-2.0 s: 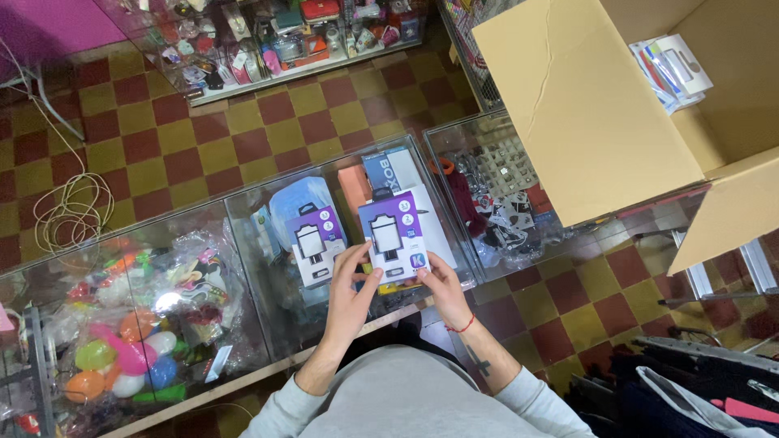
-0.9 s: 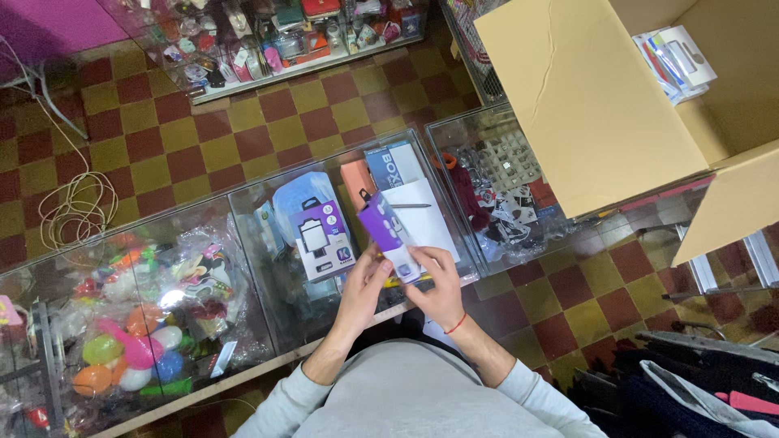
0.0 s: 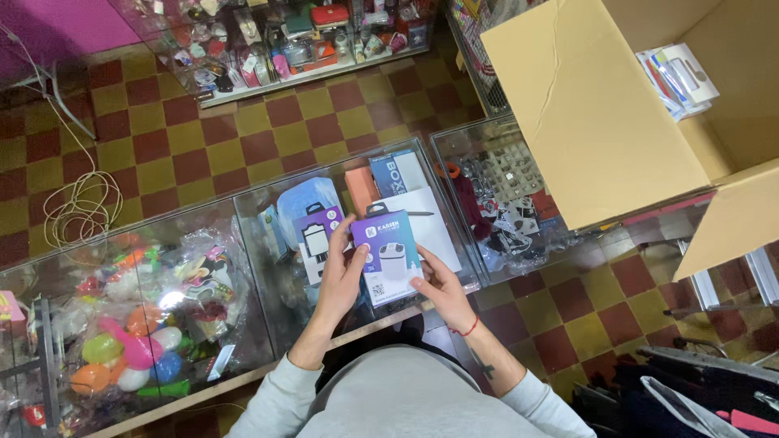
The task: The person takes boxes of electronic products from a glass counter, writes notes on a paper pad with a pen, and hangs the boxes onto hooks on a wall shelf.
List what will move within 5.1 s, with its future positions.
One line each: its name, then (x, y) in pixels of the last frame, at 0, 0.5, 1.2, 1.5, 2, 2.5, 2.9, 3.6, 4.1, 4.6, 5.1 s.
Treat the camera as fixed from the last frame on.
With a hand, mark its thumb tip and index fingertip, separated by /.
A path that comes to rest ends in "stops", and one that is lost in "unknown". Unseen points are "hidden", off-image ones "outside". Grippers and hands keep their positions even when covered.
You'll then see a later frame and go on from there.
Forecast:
purple and white charger box: (387, 257) (390, 251) (398, 234) (399, 234) (398, 239) (394, 239) (390, 244) (385, 249) (393, 238) (397, 233) (377, 242)
left hand: (365, 246)/(354, 214) (363, 238)/(353, 205) (375, 259)/(367, 227) (372, 259)/(369, 227) (381, 273)/(367, 231) (377, 264)/(364, 231) (379, 264)/(353, 225) (368, 223)/(353, 197) (395, 242)/(351, 203) (402, 263)/(387, 230) (373, 253)/(370, 245)
right hand: (409, 279)/(414, 243) (417, 275)/(418, 241) (425, 263)/(428, 230) (425, 265)/(429, 231) (421, 270)/(427, 235) (417, 270)/(424, 234) (416, 272)/(420, 236) (410, 281)/(417, 241) stops

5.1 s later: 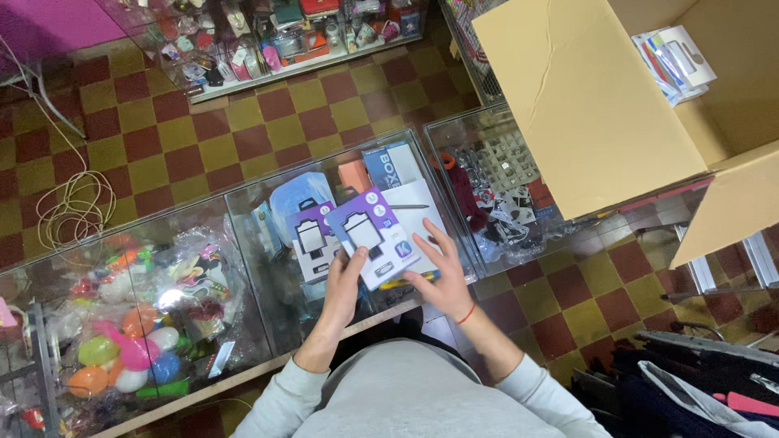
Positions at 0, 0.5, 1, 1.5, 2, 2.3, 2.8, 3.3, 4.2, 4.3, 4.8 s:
purple and white charger box: (372, 237) (390, 245) (397, 248) (385, 244) (384, 245) (386, 242) (369, 253) (344, 257) stops
left hand: (368, 249)/(365, 241) (348, 238)/(350, 217) (354, 242)/(352, 226) (368, 248)/(347, 216) (375, 255)/(342, 215) (378, 253)/(348, 217) (362, 269)/(359, 257) (335, 273)/(335, 266) stops
right hand: (403, 272)/(414, 234) (408, 262)/(406, 241) (410, 253)/(409, 234) (433, 253)/(424, 225) (412, 269)/(412, 237) (411, 268)/(412, 233) (399, 282)/(400, 244) (426, 218)/(422, 211) (411, 212)/(413, 204) (404, 221)/(408, 214) (401, 231)/(402, 227)

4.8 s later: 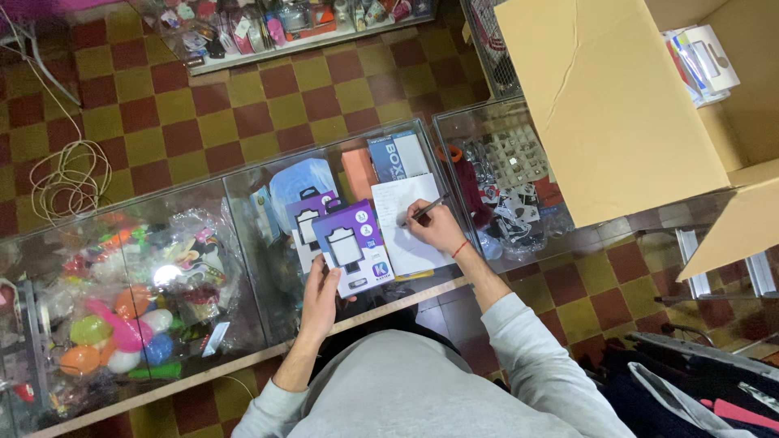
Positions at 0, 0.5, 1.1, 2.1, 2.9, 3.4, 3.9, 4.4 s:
purple and white charger box: (353, 248) (357, 248) (356, 247) (369, 244) (410, 241) (472, 239) (492, 257) (520, 299)
left hand: (337, 269)/(333, 252) (340, 267)/(337, 250) (339, 267)/(337, 250) (353, 262)/(351, 246) (392, 258)/(391, 236) (427, 256)/(438, 242) (445, 276)/(456, 244) (469, 305)/(487, 277)
right hand: (406, 222)/(408, 218) (406, 224)/(407, 218) (408, 218)/(408, 214) (418, 219)/(419, 208) (433, 275)/(435, 243) (489, 281)/(495, 250) (504, 305)/(510, 274) (517, 349)/(531, 320)

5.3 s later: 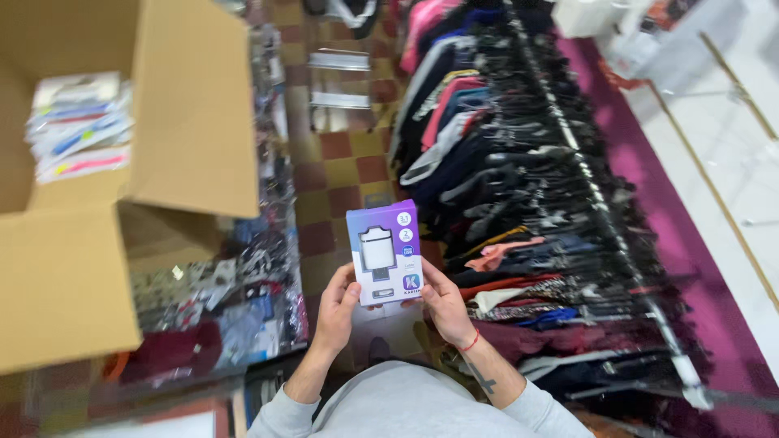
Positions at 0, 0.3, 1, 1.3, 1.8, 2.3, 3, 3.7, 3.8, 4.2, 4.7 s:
purple and white charger box: (386, 252) (443, 241) (547, 263) (579, 282) (677, 293) outside outside outside outside outside outside
left hand: (354, 282)/(363, 261) (434, 252)/(439, 266) (519, 238)/(530, 242) (540, 244)/(574, 223) (626, 245)/(675, 221) outside outside outside outside outside (719, 197)/(761, 216)
right hand: (424, 285)/(416, 253) (480, 277)/(477, 252) (547, 294)/(572, 278) (560, 312)/(607, 312) (666, 329)/(720, 332) outside outside outside outside outside outside

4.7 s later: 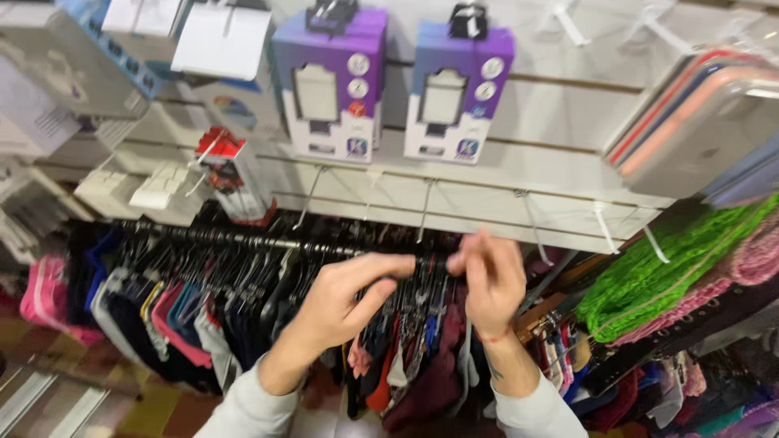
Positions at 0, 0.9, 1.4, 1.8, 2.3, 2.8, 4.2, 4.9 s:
left hand: (393, 280)/(417, 263) outside outside outside outside outside outside outside
right hand: (470, 253)/(473, 232) outside outside outside outside outside outside outside

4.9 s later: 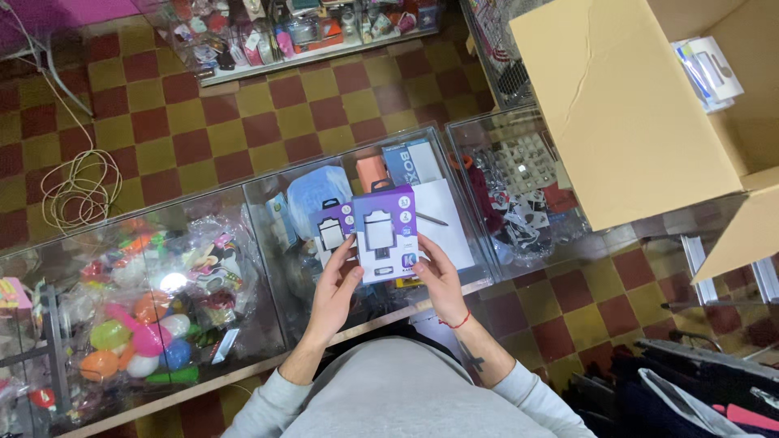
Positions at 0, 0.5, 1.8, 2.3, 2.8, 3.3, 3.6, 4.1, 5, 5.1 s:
purple and white charger box: (386, 234) (387, 234) (389, 237) (388, 238) (376, 242) (384, 239) (385, 237) (384, 235) (378, 226) (374, 224)
left hand: (360, 268)/(352, 237) (362, 269)/(341, 230) (364, 271)/(349, 236) (366, 271)/(353, 237) (373, 262)/(358, 239) (376, 260)/(360, 235) (375, 258)/(357, 233) (358, 234)/(347, 199) (381, 249)/(357, 219) (369, 246)/(349, 218)
right hand: (413, 262)/(417, 234) (417, 267)/(421, 233) (418, 270)/(408, 245) (413, 270)/(408, 244) (404, 275)/(403, 251) (407, 272)/(406, 250) (405, 269)/(407, 249) (393, 269)/(402, 246) (394, 266)/(388, 249) (383, 270)/(379, 249)

